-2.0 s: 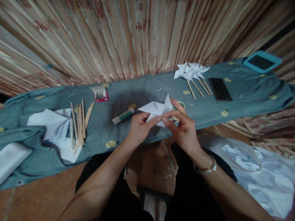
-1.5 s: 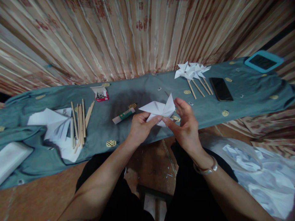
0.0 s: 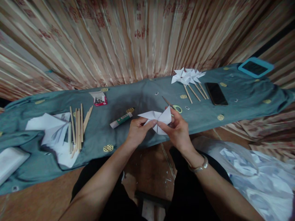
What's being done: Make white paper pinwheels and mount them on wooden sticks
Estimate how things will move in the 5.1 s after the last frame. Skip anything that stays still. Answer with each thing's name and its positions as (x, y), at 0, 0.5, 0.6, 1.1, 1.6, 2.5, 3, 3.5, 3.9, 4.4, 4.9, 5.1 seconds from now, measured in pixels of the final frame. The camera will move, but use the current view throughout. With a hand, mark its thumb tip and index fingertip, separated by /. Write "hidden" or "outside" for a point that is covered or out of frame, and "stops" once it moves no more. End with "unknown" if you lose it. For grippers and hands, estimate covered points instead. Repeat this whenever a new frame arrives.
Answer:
left hand: (157, 121)/(155, 127) (157, 121)/(154, 124) (157, 121)/(153, 125) (156, 120)/(152, 125) (156, 120)/(151, 126) (155, 121)/(152, 126) (155, 121)/(152, 126) (155, 122)/(153, 123) (155, 122)/(153, 124) (156, 122)/(154, 121) stops
right hand: (157, 122)/(164, 110) (156, 121)/(161, 110) (156, 121)/(161, 110) (154, 121)/(159, 112) (155, 121)/(159, 112) (155, 122)/(159, 114) (154, 122)/(159, 113) (154, 122)/(159, 114) (155, 121)/(159, 114) (155, 122)/(160, 116) stops

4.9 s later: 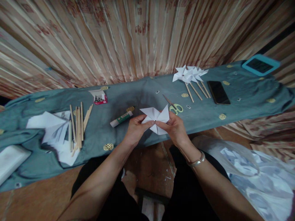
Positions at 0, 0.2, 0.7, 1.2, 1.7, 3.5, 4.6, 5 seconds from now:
white paper pinwheel: (155, 119) (155, 119) (154, 120) (151, 119) (154, 118) (156, 117) (142, 147) (146, 139)
wooden stick: hidden hidden hidden hidden hidden hidden (132, 131) (145, 135)
left hand: (156, 122)/(154, 121) (156, 122)/(153, 120) (155, 123)/(152, 122) (150, 122)/(147, 117) (115, 112)/(117, 112) unknown
right hand: (155, 122)/(160, 116) (155, 122)/(160, 116) (153, 122)/(157, 118) (150, 122)/(154, 116) (153, 119)/(157, 115) (154, 118)/(158, 114) (146, 152)/(145, 139) (153, 144)/(151, 134)

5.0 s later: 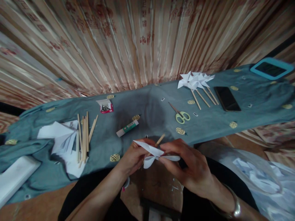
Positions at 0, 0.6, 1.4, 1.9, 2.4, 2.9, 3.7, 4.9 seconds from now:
white paper pinwheel: (155, 154) (155, 157) (165, 156) (164, 154) (163, 152) (162, 152) (163, 152) (165, 154)
wooden stick: (153, 148) (151, 150) (149, 153) (153, 159) (150, 157) (147, 157) (149, 155) (159, 148)
left hand: (157, 151)/(155, 147) (156, 146)/(155, 148) (162, 151)/(160, 158) (161, 147)/(164, 163) (158, 141)/(159, 159) (155, 139)/(157, 146) (157, 141)/(157, 142) (161, 148)/(162, 147)
right hand: (163, 160)/(161, 150) (169, 161)/(159, 156) (172, 153)/(165, 148) (171, 152)/(166, 144) (172, 151)/(166, 144) (172, 151)/(166, 145) (171, 152)/(166, 144) (176, 153)/(168, 146)

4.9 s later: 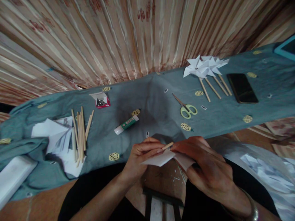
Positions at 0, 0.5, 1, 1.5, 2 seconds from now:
white paper pinwheel: (169, 159) (170, 159) (170, 159) (171, 152) (170, 149)
right hand: (183, 157)/(173, 150) (184, 158)/(174, 150) (185, 157)/(172, 150) (177, 150)/(177, 142) (172, 148)/(174, 142)

